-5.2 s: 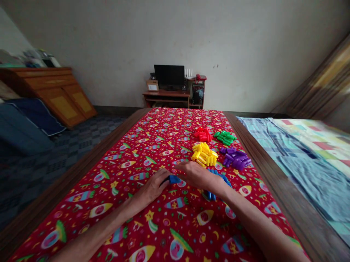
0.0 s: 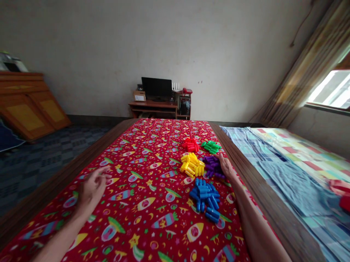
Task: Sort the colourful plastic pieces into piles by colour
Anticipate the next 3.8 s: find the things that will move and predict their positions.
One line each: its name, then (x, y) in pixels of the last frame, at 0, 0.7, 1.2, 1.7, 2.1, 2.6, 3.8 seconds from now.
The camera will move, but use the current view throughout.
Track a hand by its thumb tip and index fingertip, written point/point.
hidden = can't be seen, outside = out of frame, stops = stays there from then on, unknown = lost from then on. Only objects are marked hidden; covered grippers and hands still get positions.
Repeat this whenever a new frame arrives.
pile of blue plastic pieces: (206, 198) (194, 176) (178, 178) (150, 175) (117, 178) (120, 192) hidden
pile of yellow plastic pieces: (192, 164) (183, 169) (177, 164) (148, 171) (151, 159) hidden hidden
pile of purple plastic pieces: (213, 167) (206, 167) (200, 165) (172, 158) (158, 168) hidden hidden
pile of red plastic pieces: (191, 146) (190, 145) (175, 147) (155, 153) hidden hidden hidden
pile of green plastic pieces: (211, 147) (202, 145) (191, 149) (181, 154) (170, 148) hidden hidden
left hand: (109, 175)/(112, 170) (209, 192)/(210, 189) (211, 194)/(215, 186) (178, 177)/(179, 175) (149, 174)/(151, 171) (169, 206)/(173, 194) (100, 173)/(113, 168)
right hand: (217, 154)/(210, 159) (204, 139)/(200, 145) (187, 136)/(184, 141) (196, 140)/(191, 142) (165, 153)/(163, 151) (168, 135)/(168, 139) (121, 182)/(117, 176)

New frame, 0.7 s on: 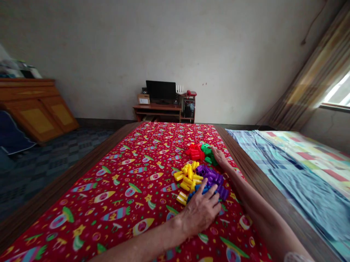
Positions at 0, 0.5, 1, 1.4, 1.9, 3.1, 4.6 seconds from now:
pile of blue plastic pieces: (200, 191) (182, 192) (150, 188) (112, 192) (114, 211) hidden hidden
pile of yellow plastic pieces: (187, 180) (180, 175) (147, 183) (152, 168) hidden hidden hidden
pile of purple plastic pieces: (213, 180) (206, 177) (175, 168) (158, 180) hidden hidden hidden
pile of red plastic pieces: (195, 152) (178, 154) (156, 162) hidden hidden hidden hidden
pile of green plastic pieces: (208, 153) (196, 157) (185, 162) (173, 156) hidden hidden hidden
left hand: (218, 212)/(219, 208) (221, 215)/(225, 204) (181, 192)/(183, 188) (148, 188)/(151, 184) (170, 231)/(176, 214) (92, 188)/(109, 179) (106, 193)/(105, 172)
right hand: (210, 146)/(206, 151) (192, 142)/(188, 147) (201, 148)/(196, 149) (167, 163)/(165, 160) (171, 142)/(170, 145) (117, 197)/(112, 189) (123, 187)/(121, 170)

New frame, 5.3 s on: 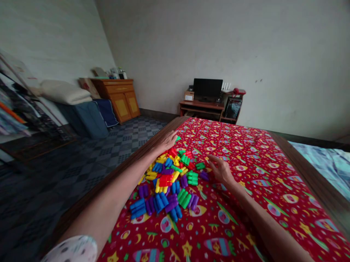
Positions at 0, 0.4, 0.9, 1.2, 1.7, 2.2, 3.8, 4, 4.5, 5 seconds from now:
left hand: (176, 137)/(178, 134) (190, 148)/(192, 151) (153, 170)/(159, 161) (169, 160)/(175, 152) (206, 165)/(209, 164) (143, 190)/(146, 174) (245, 218)/(256, 206) (254, 219)/(263, 216) (183, 169)/(180, 157) (206, 142)/(205, 140)
right hand: (209, 162)/(205, 157) (216, 162)/(211, 160) (200, 167)/(192, 162) (222, 161)/(213, 159) (253, 173)/(248, 172) (252, 173)/(246, 172) (258, 172)/(249, 170) (260, 172)/(252, 170) (242, 156)/(233, 155) (232, 147)/(225, 149)

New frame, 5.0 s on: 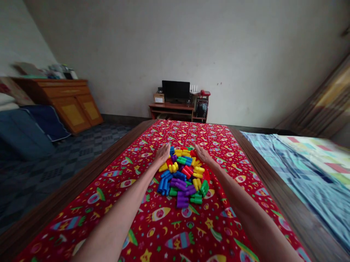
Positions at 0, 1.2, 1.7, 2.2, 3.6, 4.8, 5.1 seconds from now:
yellow plastic piece: hidden hidden hidden (191, 156) hidden hidden (235, 155)
left hand: (170, 144)/(171, 142) (163, 153)/(167, 150) (165, 154)/(173, 155) (164, 156)/(167, 155) (164, 158)/(169, 158) stops
right hand: (193, 145)/(189, 148) (207, 156)/(203, 155) (195, 159)/(191, 168) (194, 162)/(188, 153) (229, 147)/(228, 145) (231, 146)/(228, 145) (190, 162)/(185, 161)

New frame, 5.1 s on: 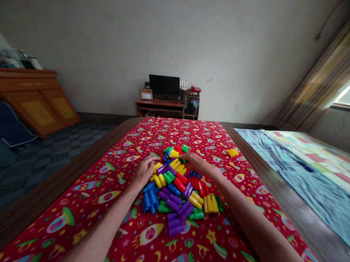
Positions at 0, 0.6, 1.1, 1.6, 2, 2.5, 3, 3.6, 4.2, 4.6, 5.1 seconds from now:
green plastic piece: (183, 159) (210, 149) stops
green plastic piece: (185, 148) (185, 148) (184, 148) (207, 147) (207, 153) stops
green plastic piece: hidden hidden hidden hidden (179, 156) (198, 144) (201, 146) (204, 148) stops
yellow plastic piece: (174, 154) (174, 154) (174, 154) (174, 154) (174, 154) (174, 154) (174, 154) (168, 158) (218, 139) (225, 145) (232, 152)
right hand: (184, 164)/(179, 162) (213, 149)/(211, 147) (185, 152)/(181, 149) (208, 150)/(205, 147) (181, 160)/(175, 157) (198, 146)/(195, 146) (192, 145)/(189, 144) (176, 162)/(165, 160) (215, 142)/(217, 146) unknown

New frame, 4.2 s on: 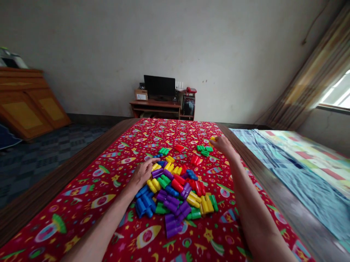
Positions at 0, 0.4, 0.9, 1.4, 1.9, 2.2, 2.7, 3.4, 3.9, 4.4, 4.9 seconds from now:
yellow plastic piece: (214, 139) (220, 145) (228, 151) stops
red plastic piece: (196, 160) (196, 160) (196, 160) (194, 158) (201, 160) (208, 165) stops
red plastic piece: (179, 148) (179, 148) (179, 148) (179, 148) (179, 148) (179, 148) (179, 148) (179, 148) (202, 154) (206, 158) (209, 161)
yellow plastic piece: hidden hidden hidden hidden hidden hidden hidden hidden hidden (177, 170) (181, 161)

